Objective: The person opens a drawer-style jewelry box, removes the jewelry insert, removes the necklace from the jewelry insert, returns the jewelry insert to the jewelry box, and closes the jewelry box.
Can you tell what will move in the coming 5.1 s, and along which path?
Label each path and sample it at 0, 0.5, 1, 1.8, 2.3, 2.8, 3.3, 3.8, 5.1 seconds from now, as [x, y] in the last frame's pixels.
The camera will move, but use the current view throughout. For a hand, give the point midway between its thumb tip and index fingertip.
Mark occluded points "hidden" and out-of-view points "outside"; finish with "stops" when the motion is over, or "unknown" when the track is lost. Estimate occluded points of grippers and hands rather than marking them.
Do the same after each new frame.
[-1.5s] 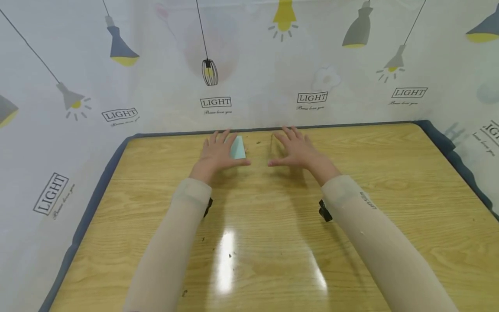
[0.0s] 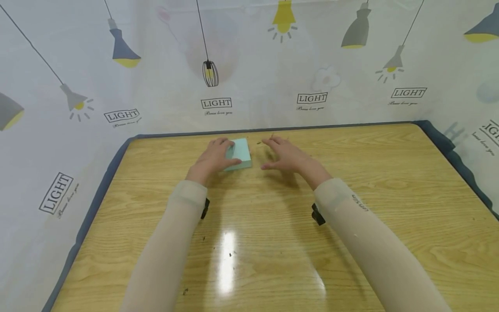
light blue jewelry box sleeve: [238, 153] [243, 156] [248, 161] [254, 165] [256, 167] [259, 173] stops
left hand: [239, 152] [245, 156] [250, 160] [256, 162] [259, 166] [263, 170] [265, 171] [265, 171] [257, 173]
right hand: [262, 153] [263, 156] [265, 158] [267, 158] [270, 161] [272, 165] [273, 168] [275, 172] [276, 173]

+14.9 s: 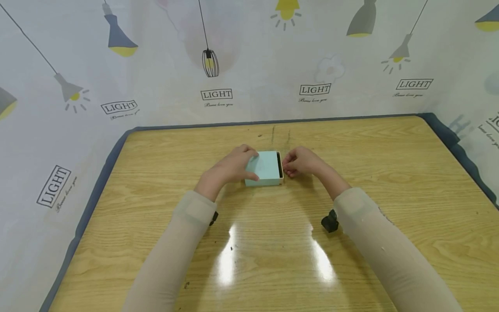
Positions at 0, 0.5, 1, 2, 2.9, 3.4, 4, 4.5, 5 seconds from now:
right hand: [284, 166] [285, 166] [285, 167] [286, 166] [287, 167] [289, 167] [290, 167] [292, 167] [294, 167]

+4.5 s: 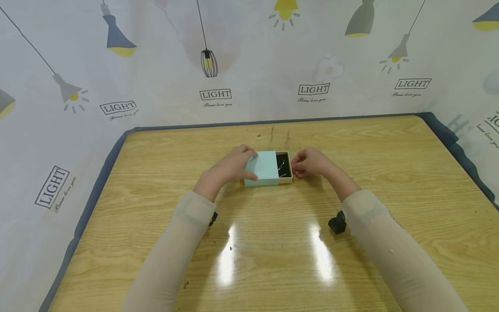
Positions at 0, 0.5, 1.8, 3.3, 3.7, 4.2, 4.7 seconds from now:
right hand: [292, 167] [293, 166] [296, 165] [301, 166] [300, 165] [304, 156] [299, 152]

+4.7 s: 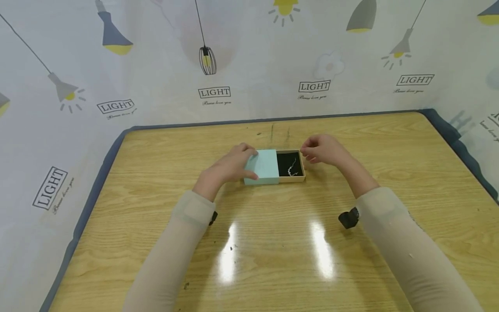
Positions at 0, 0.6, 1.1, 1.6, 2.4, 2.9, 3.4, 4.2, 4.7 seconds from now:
right hand: [300, 151] [296, 151] [292, 153] [289, 154] [281, 160] stops

